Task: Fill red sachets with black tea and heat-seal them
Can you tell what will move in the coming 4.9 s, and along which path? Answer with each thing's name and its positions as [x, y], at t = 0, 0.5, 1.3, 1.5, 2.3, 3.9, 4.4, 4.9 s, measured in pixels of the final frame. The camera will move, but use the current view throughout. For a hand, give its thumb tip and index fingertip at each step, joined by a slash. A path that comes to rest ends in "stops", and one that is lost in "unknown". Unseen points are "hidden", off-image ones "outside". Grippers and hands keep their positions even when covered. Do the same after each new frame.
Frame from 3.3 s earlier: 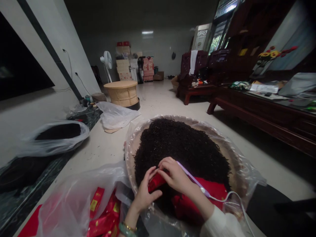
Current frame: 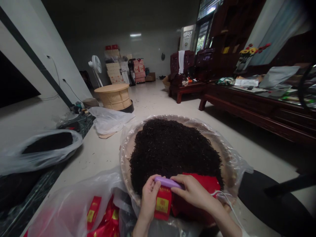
purple handheld heat sealer: [174, 185] [173, 186] [174, 186] [175, 185] [176, 182] [200, 184] [194, 179] [202, 166]
red sachet with gold label: [162, 202] [163, 204] [163, 204] [164, 201] [163, 201] [97, 234] stops
left hand: [160, 180]/[161, 177] [162, 182]/[162, 178] [164, 184]/[163, 178] [171, 195]/[168, 183] [170, 194]/[167, 184] unknown
right hand: [171, 189]/[169, 187] [167, 187]/[165, 188] [167, 187]/[165, 187] [170, 190]/[167, 182] [171, 183]/[169, 176] [155, 194]/[149, 179] [194, 181]/[190, 171] [203, 172]/[202, 164]

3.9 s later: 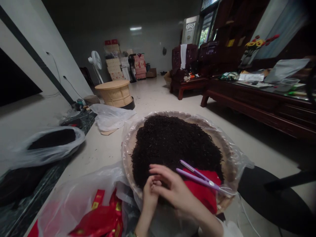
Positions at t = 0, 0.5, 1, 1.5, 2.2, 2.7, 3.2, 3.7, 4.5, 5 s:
purple handheld heat sealer: [200, 178] [195, 173] [202, 161] [208, 162] [211, 166] [212, 166] [193, 168] [198, 176] stops
red sachet with gold label: hidden hidden hidden hidden [196, 182] [201, 178] [169, 172] [164, 168] [149, 181] [156, 184]
right hand: [156, 187]/[150, 173] [194, 175]/[191, 166] [203, 167]/[202, 159] [210, 168]/[210, 159] [212, 172]/[212, 161] [212, 172]/[212, 162] [197, 174]/[192, 166] [170, 181]/[170, 166] [161, 186]/[160, 173] [160, 184]/[160, 174]

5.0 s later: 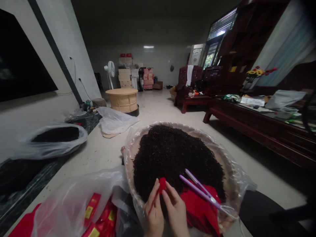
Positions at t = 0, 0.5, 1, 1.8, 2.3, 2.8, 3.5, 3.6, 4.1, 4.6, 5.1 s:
red sachet with gold label: [158, 192] [156, 186] [163, 187] [161, 186] [161, 192] [157, 186] [136, 176] [137, 176] [141, 178] [146, 178] [155, 177]
left hand: [157, 193]/[158, 183] [150, 184]/[153, 182] [156, 186]/[157, 182] [147, 178]/[147, 175] [156, 197]/[165, 184] [153, 190]/[158, 179] [140, 177]/[134, 170] [140, 177]/[135, 170] [143, 179]/[140, 171] [146, 181]/[144, 172] [154, 181]/[153, 170]
right hand: [163, 192]/[162, 182] [169, 188]/[170, 193] [168, 190]/[163, 186] [168, 187]/[158, 189] [165, 190]/[154, 192] [162, 179]/[151, 188] [149, 195]/[147, 179] [149, 196]/[146, 178] [154, 199]/[150, 184] [159, 188]/[154, 185] [167, 170]/[164, 166]

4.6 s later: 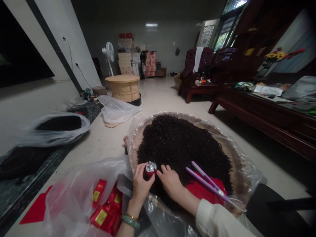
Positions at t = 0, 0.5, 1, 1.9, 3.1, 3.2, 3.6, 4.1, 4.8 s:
red sachet with gold label: [150, 170] [160, 169] [159, 168] [149, 166] [157, 167] [156, 166] [156, 167] [157, 169] [161, 173]
left hand: [151, 172]/[148, 163] [159, 173]/[158, 162] [159, 171]/[158, 161] [151, 167]/[147, 155] [157, 170]/[155, 156] [157, 169]/[155, 156] [156, 170]/[154, 156] [160, 177]/[156, 162] [166, 181]/[164, 174]
right hand: [164, 178]/[158, 176] [173, 163]/[170, 159] [165, 167]/[156, 153] [161, 190]/[156, 185] [165, 164]/[157, 156] [164, 165]/[157, 156] [163, 164]/[158, 159] [161, 164]/[162, 170] [167, 173]/[166, 170]

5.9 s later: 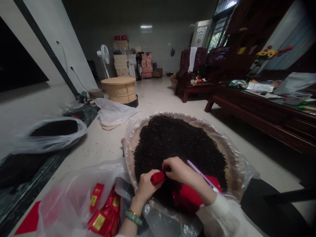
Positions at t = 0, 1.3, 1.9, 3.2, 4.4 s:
red sachet with gold label: [158, 178] [163, 183] [162, 187] [166, 186] [165, 183]
left hand: [162, 181]/[162, 174] [170, 189]/[164, 171] [171, 188]/[166, 176] [172, 200]/[167, 174] [172, 196]/[161, 164]
right hand: [168, 173]/[161, 172] [164, 175]/[173, 178] [163, 178]/[168, 182] [172, 175]/[168, 179] [174, 174]/[171, 175]

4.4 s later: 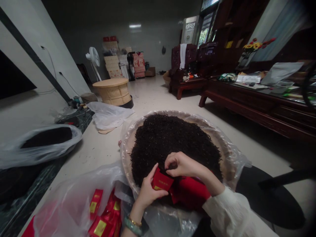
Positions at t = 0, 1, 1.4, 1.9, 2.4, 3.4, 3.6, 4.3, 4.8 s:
purple handheld heat sealer: [197, 169] [197, 169] [197, 169] [197, 169] [190, 171] [184, 177] [184, 179] stops
red sachet with gold label: [161, 182] [160, 181] [161, 182] [167, 190] [162, 183] [170, 194] [169, 196] [171, 197] [171, 199]
left hand: [169, 194]/[158, 163] [167, 189]/[155, 163] [169, 187]/[165, 176] [176, 190]/[171, 180] [170, 179]/[166, 174] [171, 179]/[169, 171] [167, 174]/[168, 172] [180, 193]/[174, 184] [175, 183]/[172, 176]
right hand: [169, 172]/[166, 174] [161, 193]/[162, 184] [162, 174]/[165, 173] [152, 174]/[163, 175] [190, 174]/[190, 163] [177, 181]/[172, 179] [176, 183]/[172, 180] [174, 182]/[173, 180] [173, 181]/[173, 182]

